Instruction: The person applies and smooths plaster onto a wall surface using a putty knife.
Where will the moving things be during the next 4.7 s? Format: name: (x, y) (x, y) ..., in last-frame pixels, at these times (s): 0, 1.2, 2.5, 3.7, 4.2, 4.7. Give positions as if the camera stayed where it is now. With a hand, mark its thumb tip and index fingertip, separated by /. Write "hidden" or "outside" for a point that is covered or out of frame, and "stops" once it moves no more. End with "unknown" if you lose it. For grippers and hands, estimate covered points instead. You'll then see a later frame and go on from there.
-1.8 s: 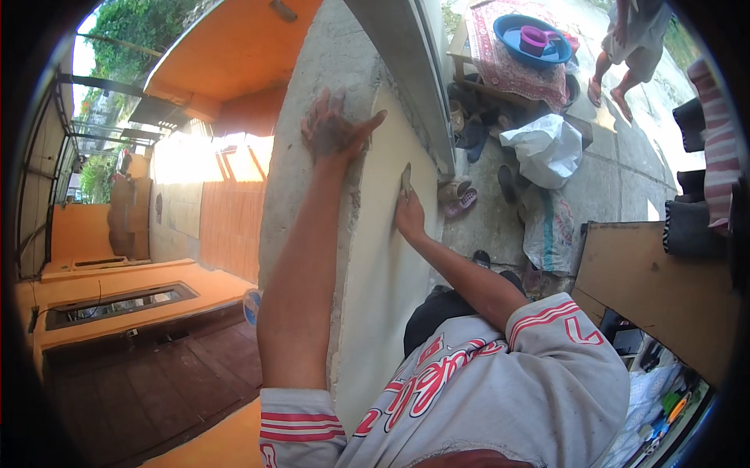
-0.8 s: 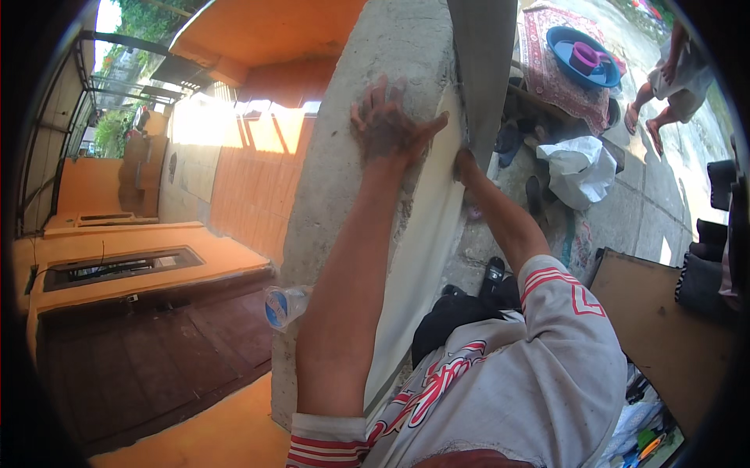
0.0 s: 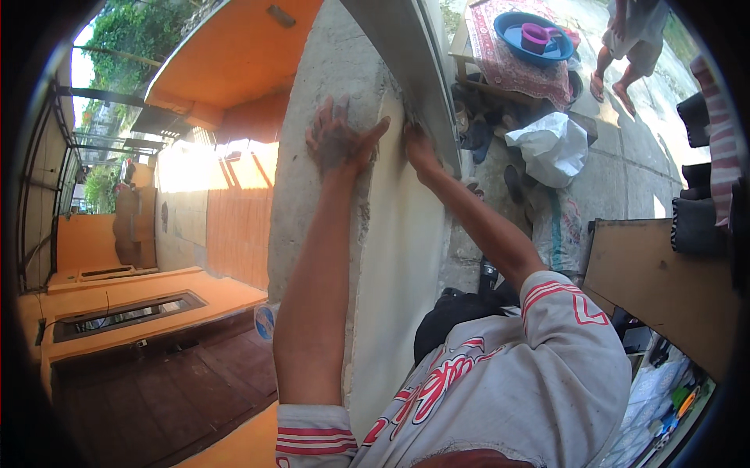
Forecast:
flat metal putty blade: (407, 126) (451, 201) (416, 172) (549, 277) (562, 301) (573, 319)
right hand: (410, 125)/(410, 118) (446, 206)/(442, 210) (415, 179)/(412, 182) (550, 283)/(549, 286) (564, 300)/(567, 299) (570, 326)/(574, 324)

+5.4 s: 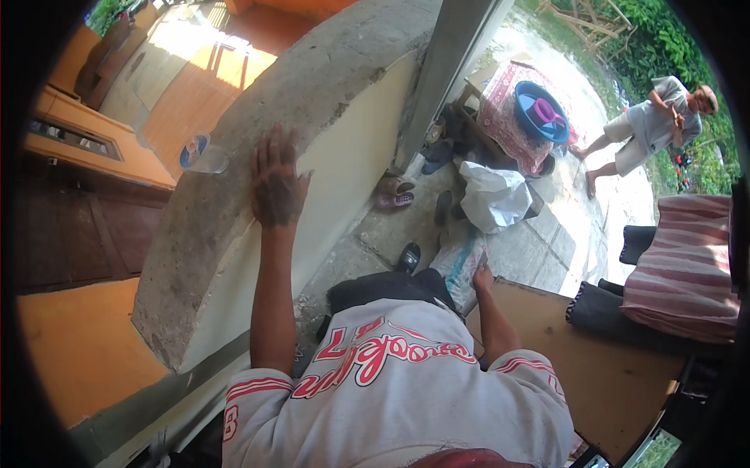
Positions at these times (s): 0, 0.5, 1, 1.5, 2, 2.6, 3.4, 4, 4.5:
flat metal putty blade: (480, 260) (424, 176) (359, 193) (346, 173) (382, 120) (272, 245) (354, 148) (357, 136) (264, 261)
left hand: (307, 169)/(295, 128) (311, 159)/(291, 129) (315, 187)/(305, 175) (342, 177)/(344, 180) (372, 125)/(372, 122) (261, 254)/(263, 248) (348, 143)/(344, 149) (345, 150)/(346, 142) (253, 269)/(257, 257)
right hand: (480, 262)/(483, 263) (433, 172)/(427, 178) (366, 170)/(361, 178) (357, 157)/(351, 163) (385, 100)/(386, 107) (277, 233)/(281, 238) (368, 125)/(360, 132) (352, 118)/(366, 125) (265, 243)/(281, 247)

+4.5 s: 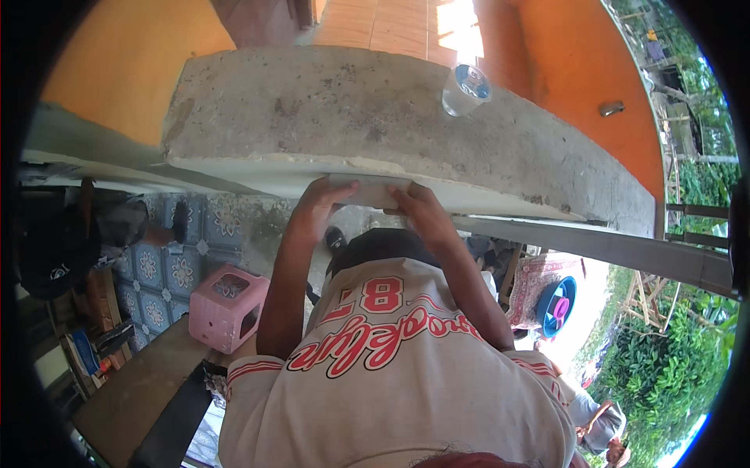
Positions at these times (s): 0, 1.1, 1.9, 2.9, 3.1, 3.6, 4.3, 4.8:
flat metal putty blade: (368, 191) (533, 218) (407, 193) (508, 215) (534, 220) (422, 197) (359, 182) (475, 209)
left hand: (356, 185)/(361, 178) (525, 214)/(523, 207) (377, 185)/(381, 181) (507, 211)/(501, 204) (526, 214)/(524, 209) (409, 191)/(412, 182) (368, 182)/(339, 186) (477, 212)/(458, 206)
right hand: (395, 187)/(390, 200) (552, 214)/(541, 215) (435, 185)/(424, 189) (531, 211)/(517, 209) (552, 215)/(540, 218) (439, 196)/(440, 198) (373, 190)/(364, 182) (492, 208)/(482, 202)

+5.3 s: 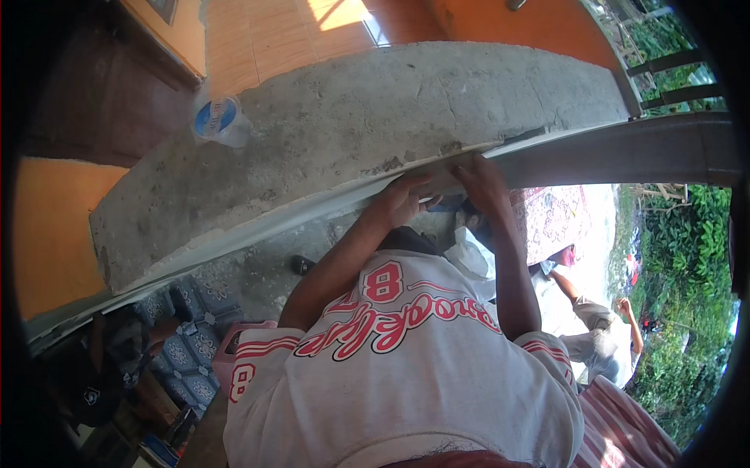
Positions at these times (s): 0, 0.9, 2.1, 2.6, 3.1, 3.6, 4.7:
flat metal putty blade: (443, 174) (217, 255) (397, 187) (259, 236) (237, 245) (366, 192) (246, 237)
left hand: (426, 177)/(431, 169) (215, 258)/(219, 247) (381, 190)/(385, 181) (246, 239)/(252, 231) (226, 245)/(228, 240) (354, 201)/(349, 191) (227, 244)/(234, 230)
right hand: (448, 168)/(460, 169) (226, 253)/(229, 253) (410, 176)/(415, 175) (263, 237)/(274, 235) (251, 236)/(248, 232) (395, 180)/(383, 179) (242, 243)/(258, 239)

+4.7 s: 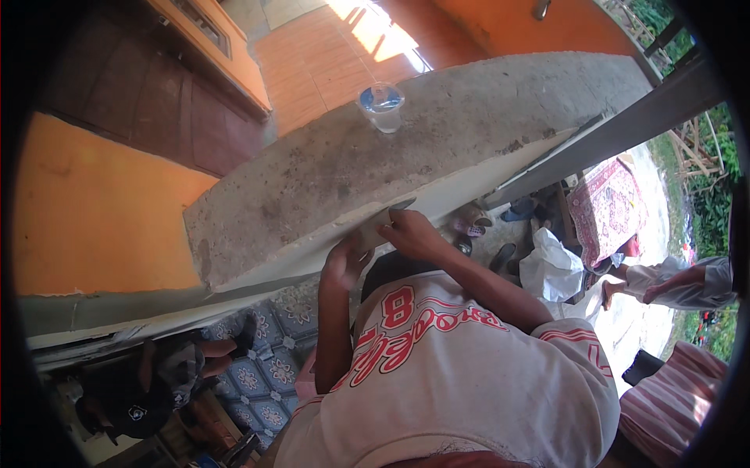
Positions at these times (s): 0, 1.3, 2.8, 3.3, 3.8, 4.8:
flat metal putty blade: (377, 227) (490, 181) (489, 180) (407, 214) (314, 256) (467, 191)
left hand: (355, 236)/(357, 226) (475, 187)/(474, 178) (478, 182)/(476, 178) (387, 219)/(389, 208) (300, 258)/(305, 252) (449, 190)/(453, 184)
right hand: (381, 226)/(392, 226) (503, 170)/(497, 175) (505, 170)/(495, 171) (418, 210)/(417, 210) (331, 251)/(332, 258) (485, 173)/(478, 178)

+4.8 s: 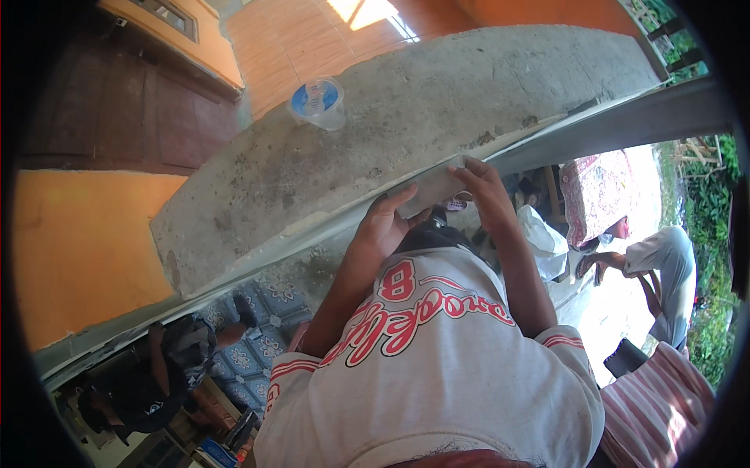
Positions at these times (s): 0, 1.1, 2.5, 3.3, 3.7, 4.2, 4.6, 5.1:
flat metal putty blade: (429, 187) (316, 239) (518, 146) (443, 173) (437, 174) (524, 138) (475, 158) (364, 209)
left hand: (408, 187)/(414, 179) (310, 237)/(310, 227) (513, 150)/(513, 142) (433, 187)/(440, 175) (434, 184)/(432, 170) (519, 149)/(518, 137) (468, 171)/(471, 156) (349, 215)/(352, 201)
right hand: (450, 168)/(442, 172) (342, 220)/(337, 226) (535, 133)/(537, 133) (449, 168)/(457, 165) (461, 165)/(450, 164) (536, 127)/(535, 128) (491, 144)/(501, 144) (381, 198)/(379, 194)

